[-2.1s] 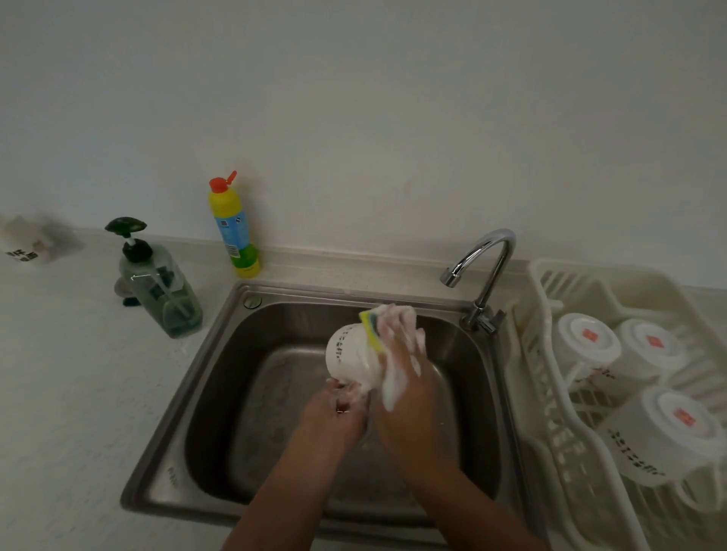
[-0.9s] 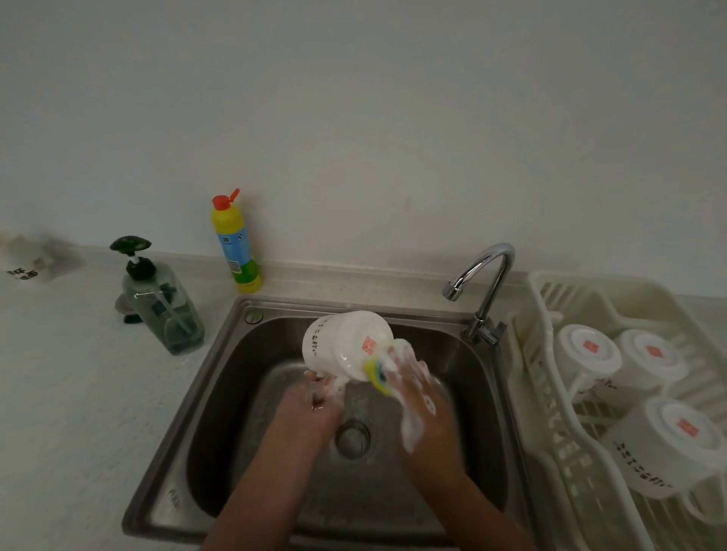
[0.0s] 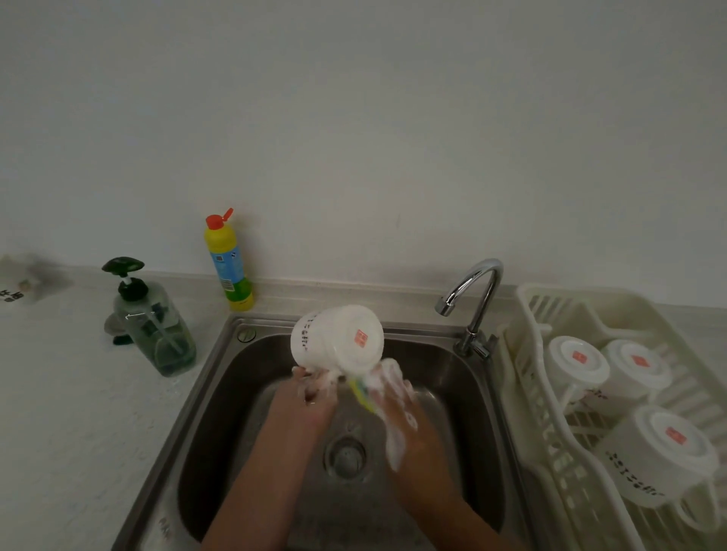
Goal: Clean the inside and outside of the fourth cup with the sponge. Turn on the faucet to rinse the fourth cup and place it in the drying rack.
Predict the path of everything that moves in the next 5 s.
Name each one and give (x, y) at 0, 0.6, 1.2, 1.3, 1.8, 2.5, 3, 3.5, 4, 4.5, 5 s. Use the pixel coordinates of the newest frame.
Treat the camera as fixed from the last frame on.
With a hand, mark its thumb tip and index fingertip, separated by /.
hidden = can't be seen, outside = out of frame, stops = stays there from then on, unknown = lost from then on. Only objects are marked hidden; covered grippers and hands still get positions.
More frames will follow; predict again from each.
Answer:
white mug with flower print and lettering: (337, 340) (320, 347) (274, 313) (275, 315) (328, 344) (411, 356) (420, 361) (417, 367) (413, 381) (425, 394) (443, 368)
yellow sponge: (365, 393) (362, 390) (353, 312) (359, 308) (367, 310) stops
left hand: (324, 378)/(330, 381) (299, 341)/(300, 354) (251, 307)/(255, 318) (252, 309)/(257, 317) (310, 334)/(308, 354) (386, 338)/(382, 353) (393, 347)/(387, 358) (386, 353)/(383, 362) (383, 361)/(390, 369) (394, 369)/(401, 378) (414, 344)/(412, 355)
right hand: (385, 400)/(357, 374) (362, 373)/(357, 378) (354, 312)/(358, 310) (363, 311)/(369, 309) (450, 342)/(440, 340) (497, 324)/(493, 326) (477, 348)/(472, 340) (459, 368)/(453, 363) (404, 397)/(418, 365) (405, 413)/(437, 381) (413, 387)/(459, 357)

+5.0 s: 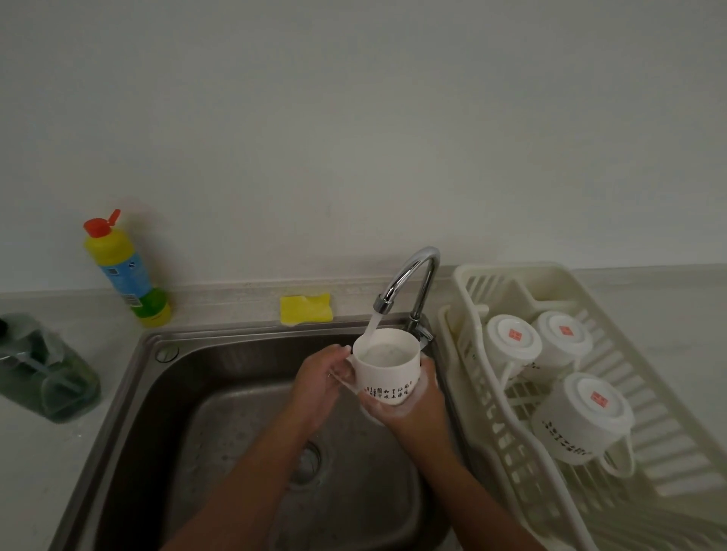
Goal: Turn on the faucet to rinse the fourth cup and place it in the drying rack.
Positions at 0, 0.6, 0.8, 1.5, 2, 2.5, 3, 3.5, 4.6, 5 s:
white mug with flower print and lettering: (387, 369) (389, 342) (385, 334) (354, 363) (370, 389) (348, 462) (355, 390) (367, 384) (343, 374) (361, 412)
left hand: (355, 348)/(355, 359) (352, 334)/(349, 345) (347, 328)/(343, 338) (325, 339)/(322, 356) (330, 364)/(336, 381) (315, 411)/(320, 434) (304, 374)/(317, 387) (350, 379)/(345, 365) (368, 398)/(325, 351) (375, 424)/(356, 388)
right hand: (357, 397)/(402, 354) (359, 366)/(393, 328) (354, 360)/(385, 319) (333, 392)/(350, 348) (353, 403)/(367, 373) (344, 431)/(353, 452) (338, 408)/(364, 361) (360, 392)/(373, 349) (369, 379)/(367, 392) (387, 381)/(387, 398)

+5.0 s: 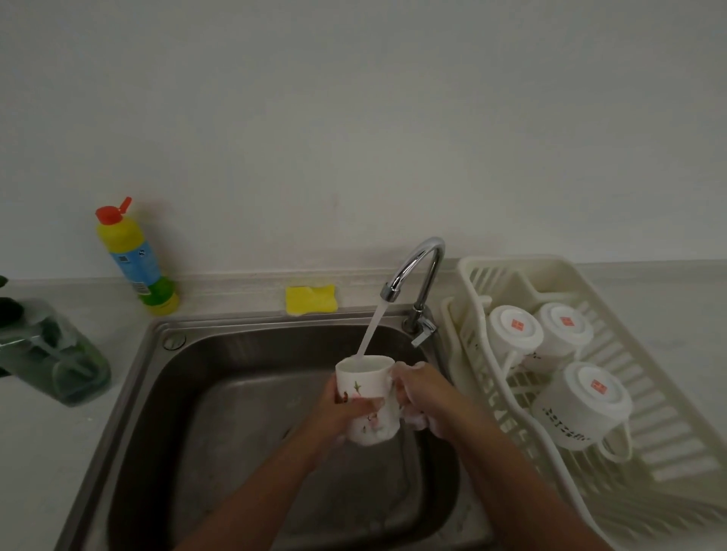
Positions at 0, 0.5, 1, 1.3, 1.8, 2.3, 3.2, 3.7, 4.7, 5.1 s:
white mug with flower print and lettering: (367, 398) (377, 375) (384, 334) (382, 328) (372, 330) (352, 362) (389, 361) (392, 330) (373, 339) (369, 372)
left hand: (380, 409)/(362, 375) (389, 395)/(369, 352) (407, 368)/(378, 311) (399, 359)/(374, 299) (387, 361)/(363, 301) (374, 374)/(343, 331) (397, 387)/(383, 347) (406, 367)/(384, 315) (391, 369)/(365, 312) (379, 384)/(360, 351)
right hand: (392, 367)/(392, 384) (397, 352)/(397, 376) (410, 342)/(407, 364) (407, 345)/(407, 365) (394, 350)/(384, 358) (382, 364)/(376, 373) (407, 343)/(402, 362) (412, 340)/(427, 363) (397, 350)/(404, 363) (396, 361)/(399, 376)

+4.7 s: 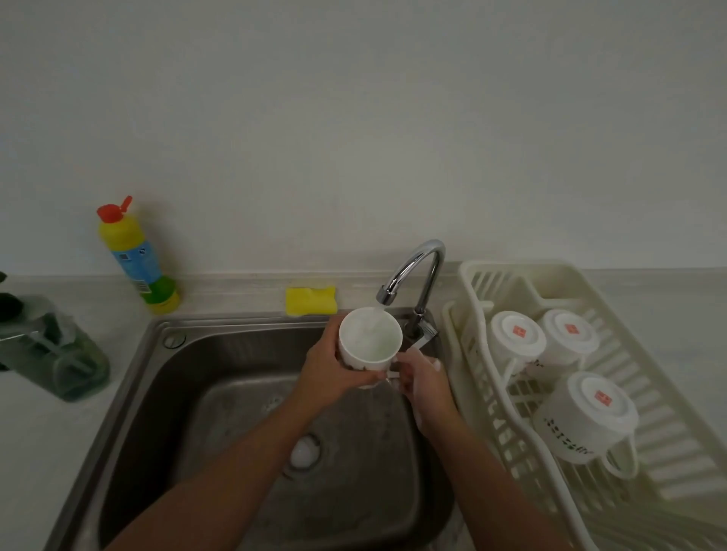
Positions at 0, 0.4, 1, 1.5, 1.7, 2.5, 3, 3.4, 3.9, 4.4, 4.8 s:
white mug with flower print and lettering: (369, 343) (365, 376) (315, 473) (343, 416) (359, 401) (387, 344) (375, 320) (351, 328) (332, 363) (340, 407) (372, 402)
left hand: (386, 374)/(361, 315) (375, 389)/(357, 354) (340, 432)/(310, 444) (355, 407)/(342, 396) (367, 413)/(352, 380) (393, 381)/(378, 327) (385, 355)/(367, 294) (363, 363)/(334, 293) (343, 391)/(328, 333) (352, 407)/(332, 373) (376, 408)/(367, 376)
right hand: (394, 355)/(400, 368) (393, 366)/(395, 382) (357, 448)/(354, 456) (373, 388)/(378, 400) (381, 380)/(382, 393) (407, 343)/(404, 363) (401, 337)/(400, 356) (375, 352)/(374, 369) (367, 375)/(363, 397) (373, 385)/(374, 405) (389, 369)/(389, 383)

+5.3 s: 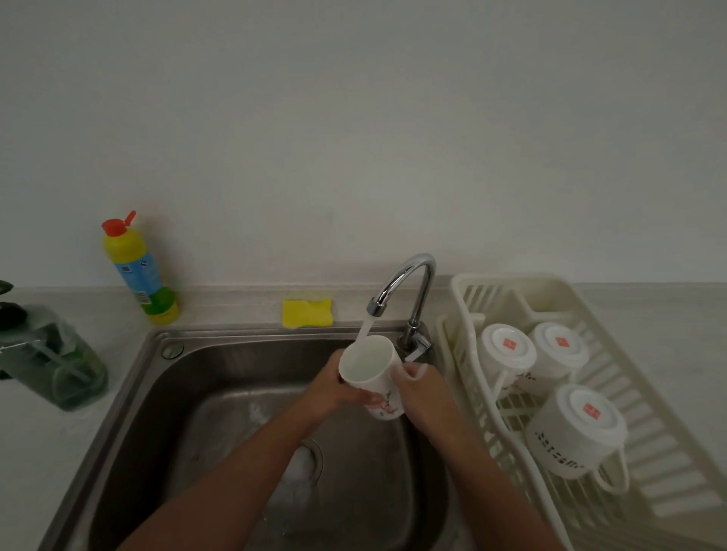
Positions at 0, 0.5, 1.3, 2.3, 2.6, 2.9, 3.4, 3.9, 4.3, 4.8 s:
white mug with flower print and lettering: (374, 374) (367, 347) (342, 384) (362, 344) (343, 343) (326, 356) (334, 371) (341, 376) (338, 372) (333, 369)
left hand: (379, 406)/(362, 354) (377, 383)/(359, 322) (361, 385)/(332, 358) (376, 378)/(344, 319) (359, 373)/(333, 316) (349, 365)/(316, 328) (331, 349)/(339, 361) (336, 346)/(352, 366) (322, 335)/(343, 361) (327, 349)/(329, 351)
right hand: (392, 368)/(385, 380) (391, 365)/(395, 387) (374, 367)/(377, 383) (386, 358)/(395, 373) (369, 362)/(380, 371) (360, 355)/(362, 362) (370, 364)/(382, 365) (366, 350)/(371, 364) (354, 346)/(358, 365) (358, 344)/(348, 354)

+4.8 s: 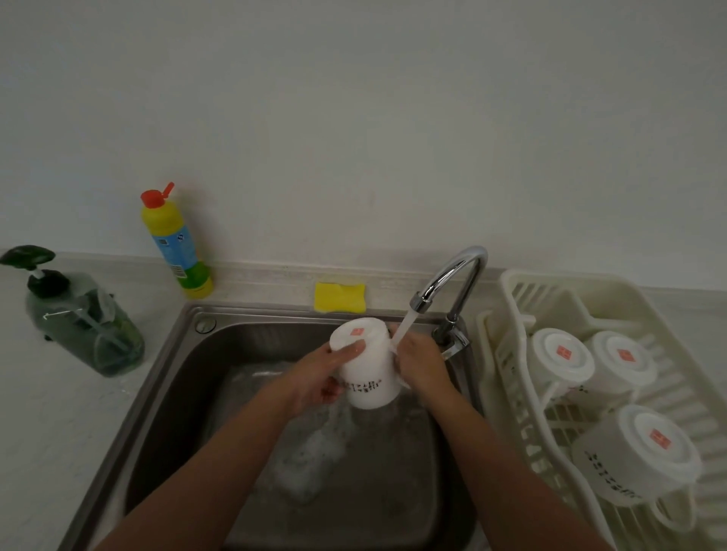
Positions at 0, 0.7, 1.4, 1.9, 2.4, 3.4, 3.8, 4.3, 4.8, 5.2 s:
white mug with flower print and lettering: (366, 362) (376, 363) (393, 358) (397, 369) (366, 367) (369, 358) (378, 360) (383, 366) (392, 359) (380, 357)
left hand: (363, 342)/(363, 343) (380, 354)/(373, 347) (407, 343)/(381, 331) (413, 379)/(394, 331) (370, 394)/(352, 334) (358, 337)/(377, 347) (397, 351)/(360, 328) (384, 341)/(360, 347) (383, 339)/(370, 342) (373, 346)/(361, 368)
right hand: (393, 337)/(382, 347) (408, 343)/(410, 370) (418, 351)/(401, 366) (425, 361)/(402, 368) (394, 350)/(381, 354) (391, 334)/(378, 357) (397, 341)/(383, 348) (401, 341)/(384, 351) (431, 326)/(391, 344) (373, 338)/(399, 332)

